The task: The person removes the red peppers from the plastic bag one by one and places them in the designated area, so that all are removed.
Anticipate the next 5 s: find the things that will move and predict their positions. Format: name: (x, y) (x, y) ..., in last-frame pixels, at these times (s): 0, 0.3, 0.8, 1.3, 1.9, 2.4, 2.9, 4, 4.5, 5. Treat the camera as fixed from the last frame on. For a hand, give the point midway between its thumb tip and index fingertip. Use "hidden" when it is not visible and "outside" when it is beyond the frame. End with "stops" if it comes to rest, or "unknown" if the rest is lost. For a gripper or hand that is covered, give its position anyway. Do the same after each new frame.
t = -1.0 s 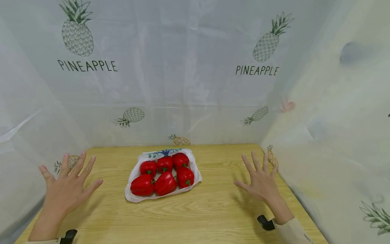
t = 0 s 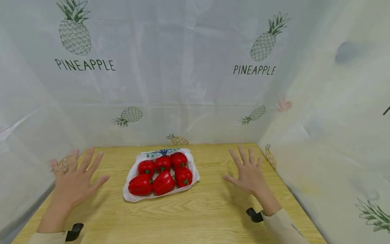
left hand: (102, 167) (108, 166) (117, 165) (122, 164) (129, 168) (132, 174) (132, 178) (131, 181) stops
right hand: (229, 165) (222, 163) (209, 163) (198, 163) (189, 165) (185, 169) (181, 173) (180, 180) stops

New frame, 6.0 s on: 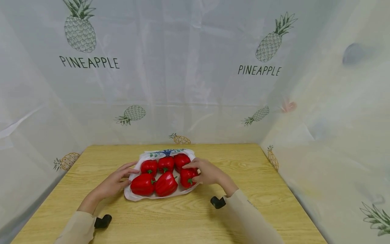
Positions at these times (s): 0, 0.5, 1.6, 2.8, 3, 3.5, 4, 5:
red bell pepper: (189, 178) (205, 159) (212, 156) stops
right hand: (187, 177) (205, 159) (213, 155) (214, 156) (215, 155) (202, 155) (181, 169) (165, 189)

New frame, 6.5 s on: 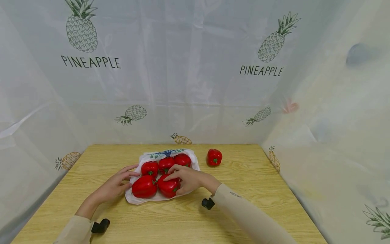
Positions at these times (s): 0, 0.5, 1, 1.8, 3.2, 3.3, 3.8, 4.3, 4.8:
red bell pepper: (169, 186) (169, 186) (170, 185) (186, 169) (233, 154) (234, 155) (233, 159) stops
right hand: (170, 191) (170, 189) (170, 188) (188, 171) (236, 155) (237, 155) (238, 160) stops

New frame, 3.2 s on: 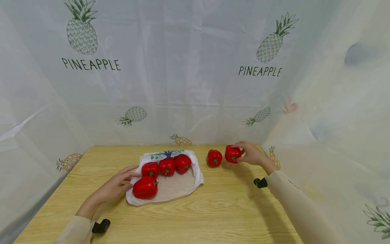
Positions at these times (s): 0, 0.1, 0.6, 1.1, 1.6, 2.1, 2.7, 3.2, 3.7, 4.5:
right hand: (236, 155) (237, 156) (237, 160) (236, 160) (236, 159) (230, 156) (199, 161) (175, 172) (157, 181) (148, 190)

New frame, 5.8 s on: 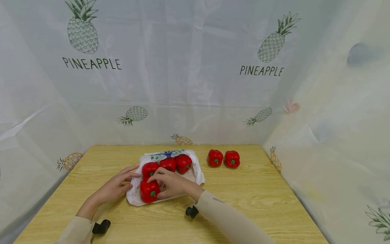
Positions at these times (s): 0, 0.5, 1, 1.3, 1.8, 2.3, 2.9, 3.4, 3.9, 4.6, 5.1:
red bell pepper: (150, 191) (150, 191) (152, 190) (162, 182) (192, 168) (218, 163) (240, 153) (250, 153) (249, 155) (249, 161) (250, 161)
right hand: (151, 193) (149, 194) (153, 192) (164, 185) (194, 170) (221, 166) (245, 156) (256, 155) (255, 158) (255, 162) (255, 162)

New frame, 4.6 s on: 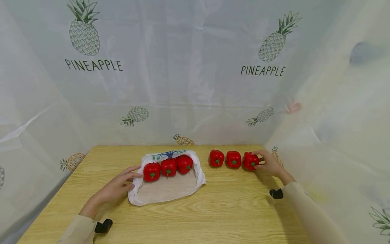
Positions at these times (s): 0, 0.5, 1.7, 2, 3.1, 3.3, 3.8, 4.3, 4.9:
right hand: (256, 162) (257, 162) (258, 161) (256, 155) (204, 158) (196, 160) (187, 162) stops

